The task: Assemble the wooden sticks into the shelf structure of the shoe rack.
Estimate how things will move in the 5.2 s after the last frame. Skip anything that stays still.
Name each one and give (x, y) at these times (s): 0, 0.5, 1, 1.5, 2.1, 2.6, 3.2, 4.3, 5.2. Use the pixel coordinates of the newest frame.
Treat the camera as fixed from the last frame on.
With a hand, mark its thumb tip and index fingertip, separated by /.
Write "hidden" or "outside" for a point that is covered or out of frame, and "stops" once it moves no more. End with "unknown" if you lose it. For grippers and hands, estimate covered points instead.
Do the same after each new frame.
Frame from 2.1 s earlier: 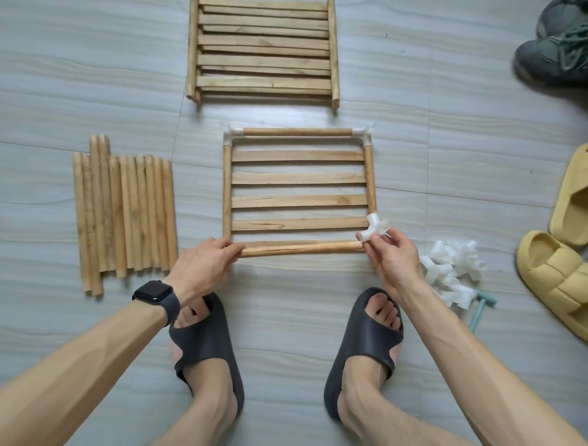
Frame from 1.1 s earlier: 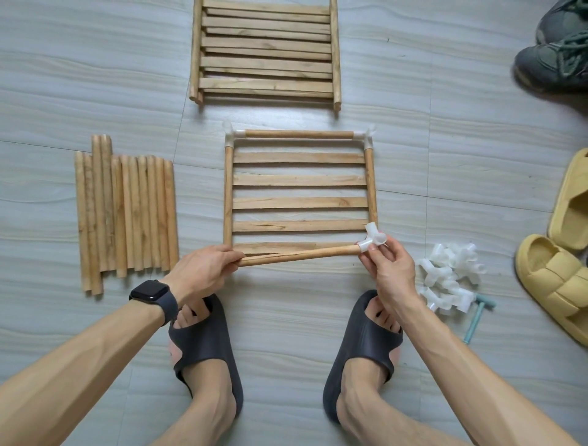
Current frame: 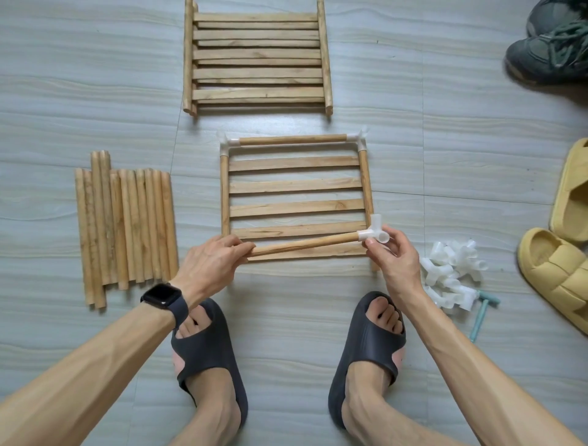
round wooden stick: (303, 244) (302, 236) (298, 230) (296, 236) (292, 286) (288, 317) (266, 329) (272, 266) (264, 243)
white plastic corner connector: (375, 232) (384, 250) (381, 235) (374, 267) (341, 357) (312, 392) (243, 407) (339, 322) (341, 241)
white plastic corner connector: hidden hidden (463, 251) (403, 217) (315, 209) (300, 223) (302, 226) (208, 200) (177, 241)
left hand: (246, 255)/(253, 243) (242, 224)/(241, 220) (240, 218)/(244, 220) (238, 201)/(245, 210) (254, 208)/(266, 226) (274, 226)/(282, 246) (288, 240)/(295, 251) (212, 206)/(214, 210) (190, 235)/(191, 239)
right hand: (365, 236)/(375, 228) (388, 236)/(378, 246) (464, 258)/(468, 257) (415, 210)/(408, 215) (322, 211)/(320, 198) (307, 223)/(304, 221) (302, 228)/(299, 213) (269, 283)/(275, 284) (343, 232)/(339, 238)

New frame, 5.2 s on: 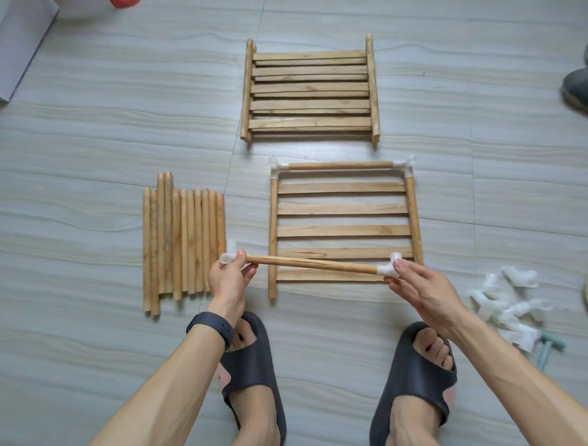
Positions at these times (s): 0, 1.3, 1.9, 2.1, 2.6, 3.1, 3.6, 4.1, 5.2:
round wooden stick: (312, 264) (354, 286) (353, 301) (352, 300) (346, 301) (344, 304) (346, 300) (350, 298) (365, 298)
white plastic corner connector: (391, 267) (433, 288) (431, 296) (431, 301) (425, 304) (423, 310) (425, 301) (429, 296) (439, 290)
white plastic corner connector: (231, 257) (276, 278) (275, 300) (270, 293) (265, 292) (266, 292) (266, 292) (269, 293) (286, 299)
slatted wooden shelf panel: (343, 232) (343, 232) (346, 221) (345, 219) (345, 218) (345, 218) (348, 216) (348, 215) (350, 211)
left hand: (243, 252)/(242, 256) (272, 283)/(267, 279) (266, 274)/(268, 265) (265, 271)/(268, 262) (264, 269)/(267, 262) (267, 272)/(270, 263) (267, 270)/(270, 262) (269, 272)/(273, 264) (283, 285)/(292, 272)
right hand: (396, 259)/(388, 263) (444, 288)/(431, 288) (441, 298)/(429, 297) (442, 303)/(430, 302) (437, 304)/(423, 303) (432, 303)/(421, 310) (431, 294)/(426, 297) (439, 292)/(432, 295) (451, 284)/(443, 286)

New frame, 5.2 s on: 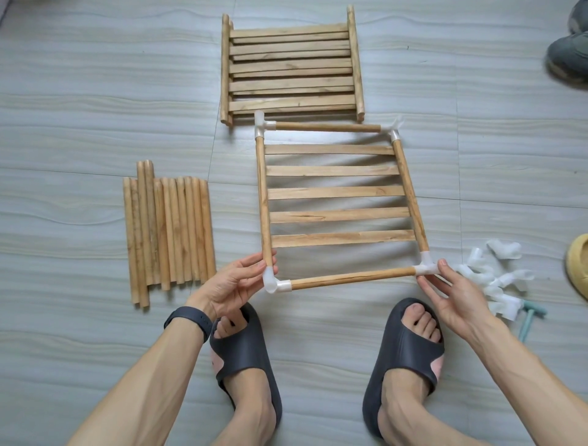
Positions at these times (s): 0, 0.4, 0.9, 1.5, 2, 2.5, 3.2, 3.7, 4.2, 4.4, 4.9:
round wooden stick: (353, 278) (356, 272) (356, 268) (375, 268) (380, 264) (361, 268) (326, 270) (330, 267) (325, 266) (324, 268) (328, 266)
white plastic corner connector: (426, 266) (424, 262) (422, 256) (445, 256) (433, 256) (432, 259) (388, 268) (391, 265) (390, 266) (387, 268) hidden
white plastic corner connector: (274, 282) (278, 277) (281, 271) (293, 276) (298, 271) (285, 271) (264, 273) (268, 270) (264, 268) hidden hidden
slatted wooden shelf panel: (336, 192) (338, 185) (339, 181) (348, 184) (348, 176) (344, 185) (322, 192) stops
left hand: (269, 269)/(280, 256) (274, 254)/(284, 247) (271, 250)/(284, 249) (285, 251)/(294, 254) (290, 247)/(304, 248) (276, 247)/(290, 255) (267, 281)/(267, 230) (260, 267)/(263, 237) (260, 271)/(264, 233) (255, 265)/(262, 231) (261, 260)/(266, 222)
right hand: (438, 260)/(430, 263) (436, 257)/(427, 259) (414, 251)/(435, 240) (314, 280)/(334, 273) (318, 275)/(338, 271) (328, 276)/(334, 262) (390, 262)/(377, 221) (391, 264)/(383, 223) (402, 266)/(383, 217) (398, 270)/(381, 229) (402, 250)/(388, 227)

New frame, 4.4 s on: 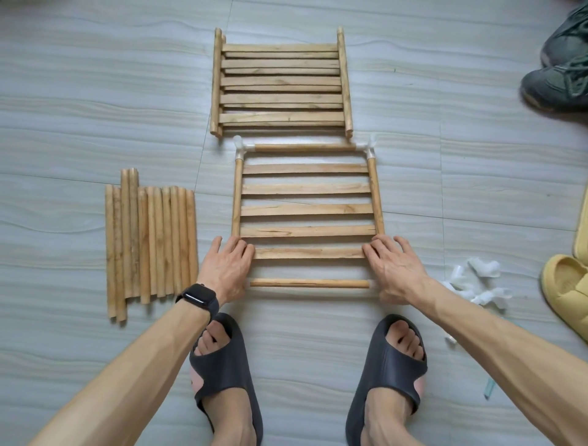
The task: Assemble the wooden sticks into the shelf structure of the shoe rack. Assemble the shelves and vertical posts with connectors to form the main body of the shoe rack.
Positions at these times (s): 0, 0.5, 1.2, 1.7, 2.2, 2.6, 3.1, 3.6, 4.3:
round wooden stick: (310, 283) (314, 281) (308, 292) (312, 296) (315, 304) (317, 313) stops
white plastic corner connector: (372, 284) hidden hidden hidden hidden (388, 305) stops
slatted wooden shelf panel: (307, 210) (310, 209) (308, 220) (308, 225) (310, 231) (313, 240) stops
round wooden stick: (192, 240) (192, 240) (192, 240) (192, 240) (192, 240) (192, 240) (192, 240) (192, 240) (205, 246)
left hand: (240, 279)/(248, 244) (246, 273)/(253, 235) (234, 280)/(243, 253) (240, 283)/(245, 261) (267, 299)/(251, 266) (263, 208)/(264, 169) (265, 204)/(257, 169) (268, 198)/(262, 162) (194, 252)/(187, 256)
right hand: (383, 286)/(367, 245) (387, 266)/(374, 243) (389, 298)/(381, 272) (393, 298)/(384, 277) (385, 312)/(378, 279) (346, 211)/(354, 178) (354, 203)/(360, 168) (349, 200)/(356, 166) (296, 281)/(291, 248)

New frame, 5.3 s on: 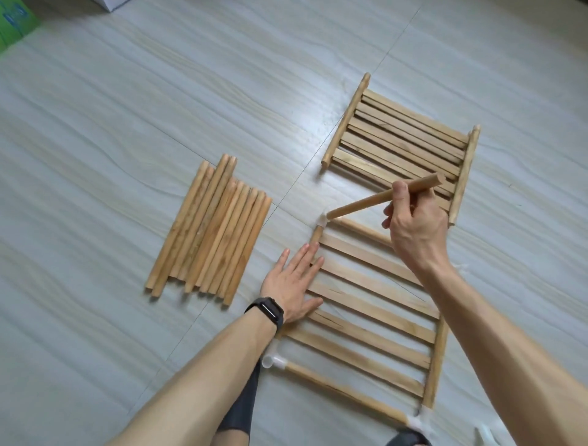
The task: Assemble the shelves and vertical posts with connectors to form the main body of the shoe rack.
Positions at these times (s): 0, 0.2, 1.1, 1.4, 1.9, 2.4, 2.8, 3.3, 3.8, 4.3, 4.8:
round wooden stick: (383, 197) (384, 189) (355, 175) (348, 181) (361, 176) stops
round wooden stick: (247, 251) (247, 251) (247, 251) (247, 251) (251, 243) (275, 280) (426, 300) (568, 288) (542, 264) (532, 258) (532, 261)
left hand: (324, 293)/(322, 252) (325, 296)/(322, 251) (326, 302)/(322, 250) (326, 299)/(325, 255) (243, 259)/(237, 254) (275, 291)/(270, 300) (398, 318)/(384, 289) (381, 373)/(381, 295) (380, 374)/(381, 297) (379, 373)/(379, 296) (371, 362)/(378, 289)
right hand: (402, 180)/(395, 192) (398, 172)/(394, 183) (351, 159)/(362, 170) (337, 182)/(344, 184) (317, 306)/(342, 270) (319, 292)/(342, 274) (453, 276)/(441, 295) (587, 281)/(571, 282) (555, 255)/(547, 264) (537, 245)/(533, 256) (537, 244)/(533, 256)

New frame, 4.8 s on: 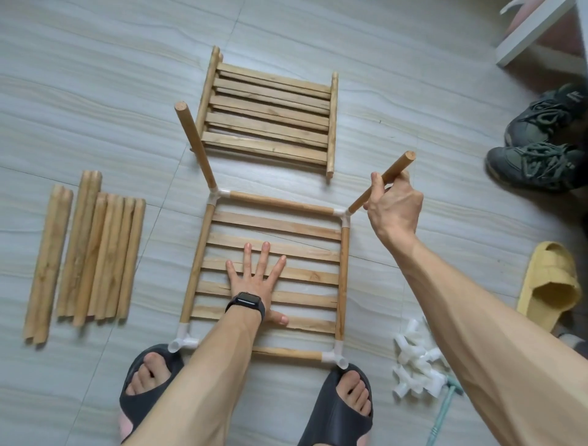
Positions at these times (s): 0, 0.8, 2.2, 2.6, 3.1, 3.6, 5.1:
round wooden stick: (131, 259) (130, 251) (407, 368) (391, 377) (374, 375) (375, 370) (375, 370)
round wooden stick: (120, 257) (120, 257) (120, 257) (120, 257) (120, 257) (120, 257) (210, 280)
left hand: (290, 321)/(281, 253) (152, 257)/(135, 252) (313, 349)/(305, 304) (307, 342)/(303, 304) (308, 341)/(303, 304) (305, 330)/(295, 316) (154, 312)/(158, 306)
right hand: (377, 169)/(382, 180) (223, 329)/(226, 280) (413, 358)/(407, 370) (390, 368)/(386, 380) (365, 376)/(360, 375) (361, 387)/(364, 353) (174, 278)/(194, 284)

